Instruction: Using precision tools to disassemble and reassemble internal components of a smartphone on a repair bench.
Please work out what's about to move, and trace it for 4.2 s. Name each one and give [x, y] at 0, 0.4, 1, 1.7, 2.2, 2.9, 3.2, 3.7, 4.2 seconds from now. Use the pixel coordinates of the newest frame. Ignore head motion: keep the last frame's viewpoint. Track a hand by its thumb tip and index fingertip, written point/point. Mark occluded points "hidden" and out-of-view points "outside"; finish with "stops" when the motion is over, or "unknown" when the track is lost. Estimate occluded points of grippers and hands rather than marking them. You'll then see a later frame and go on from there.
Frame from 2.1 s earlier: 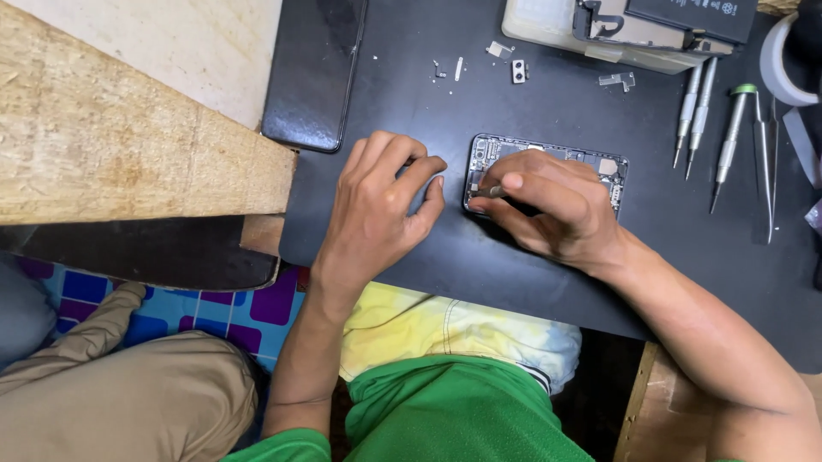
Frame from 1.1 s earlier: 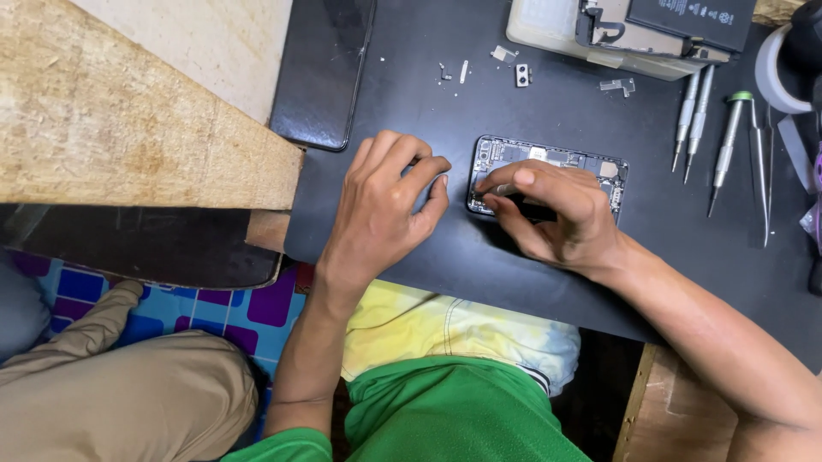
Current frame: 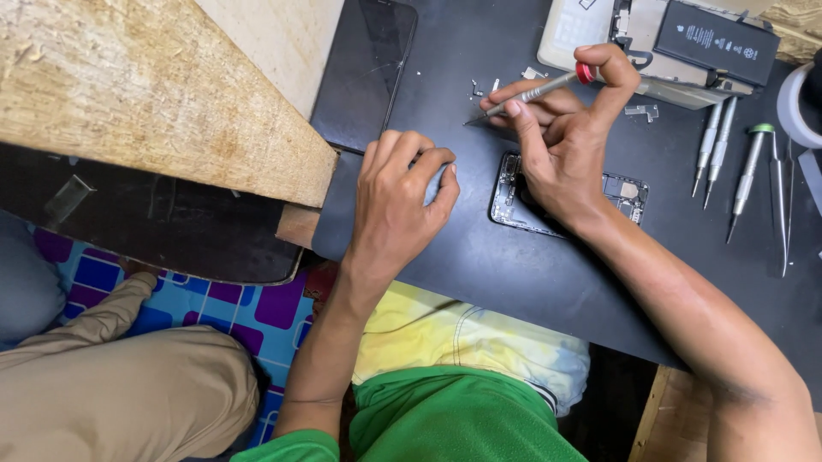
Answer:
red-capped precision screwdriver: [534, 92] [523, 116] [525, 113] [524, 114] [533, 112] [534, 102] [541, 102] [567, 134] [562, 190]
right hand: [515, 104]/[578, 61] [509, 125]/[576, 73] [504, 127]/[572, 73] [503, 127]/[570, 73] [513, 124]/[583, 69] [513, 113]/[579, 58] [518, 113]/[589, 57] [540, 150]/[613, 80] [533, 204]/[602, 165]

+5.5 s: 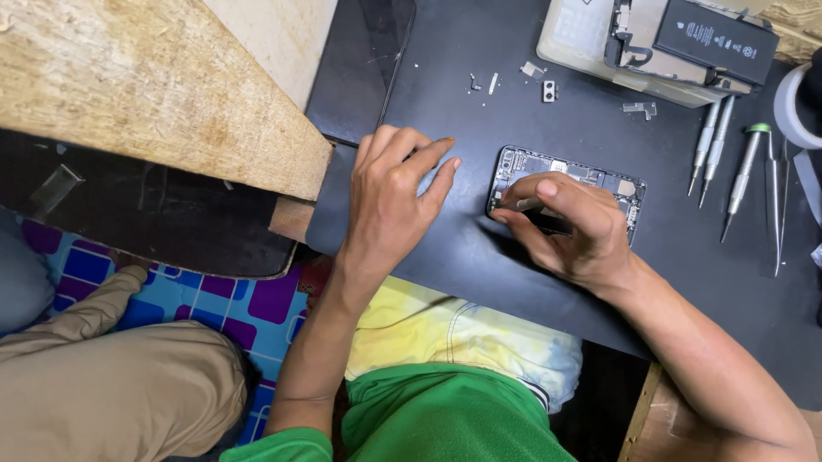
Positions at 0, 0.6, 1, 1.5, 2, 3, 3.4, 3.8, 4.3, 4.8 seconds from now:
red-capped precision screwdriver: [524, 201] [530, 201] [525, 204] [778, 125] [728, 166] stops
left hand: [456, 159]/[455, 143] [457, 159]/[456, 143] [457, 160]/[456, 144] [464, 162]/[465, 140] [458, 164]/[459, 142] [453, 163]/[454, 142] [459, 169]/[465, 152] [460, 175]/[468, 156] [481, 206]/[485, 203] [490, 223]/[488, 205]
right hand: [502, 211]/[538, 180] [505, 209]/[540, 181] [505, 210]/[542, 183] [743, 154]/[760, 136] [682, 155]/[699, 137] [518, 165]/[515, 156] [508, 214]/[505, 207] [504, 213]/[501, 204] [511, 216]/[498, 205] [524, 222]/[496, 200]

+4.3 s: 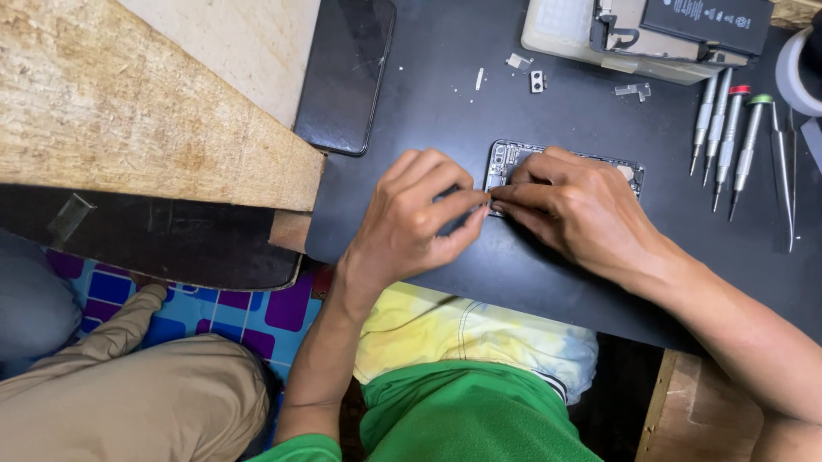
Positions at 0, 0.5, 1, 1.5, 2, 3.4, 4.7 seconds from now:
red-capped precision screwdriver: [727, 142] [727, 142] [727, 142] [780, 131] [540, 19] [568, 67] [613, 172]
left hand: [479, 201]/[482, 197] [490, 217]/[487, 199] [508, 213]/[506, 197] [496, 216]/[488, 203] [488, 218]/[476, 208] [482, 216]/[471, 209] [492, 217]/[484, 206]
right hand: [512, 208]/[498, 199] [526, 213]/[497, 194] [755, 159]/[762, 156] [786, 124]/[787, 118] [520, 51]/outside [552, 75]/outside [587, 180]/[623, 173]

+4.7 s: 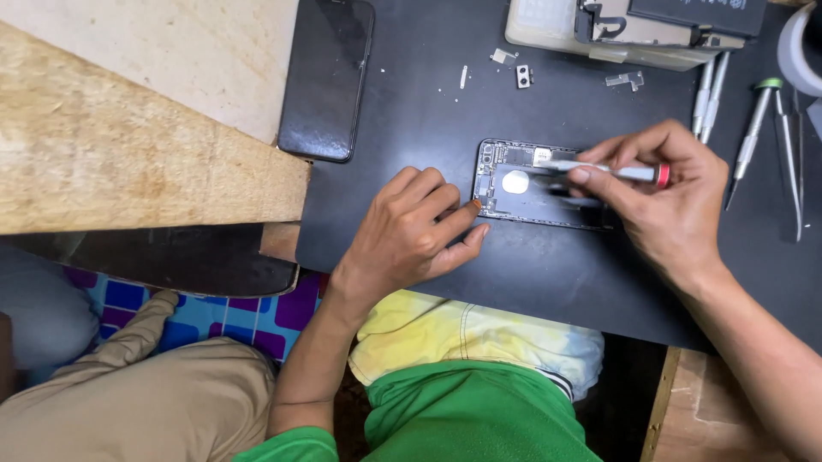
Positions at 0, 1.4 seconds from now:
red-capped precision screwdriver: [604, 169] [526, 203]
left hand: [482, 220]/[473, 208] [489, 220]/[489, 211]
right hand: [583, 175]/[621, 167] [542, 212]/[538, 200]

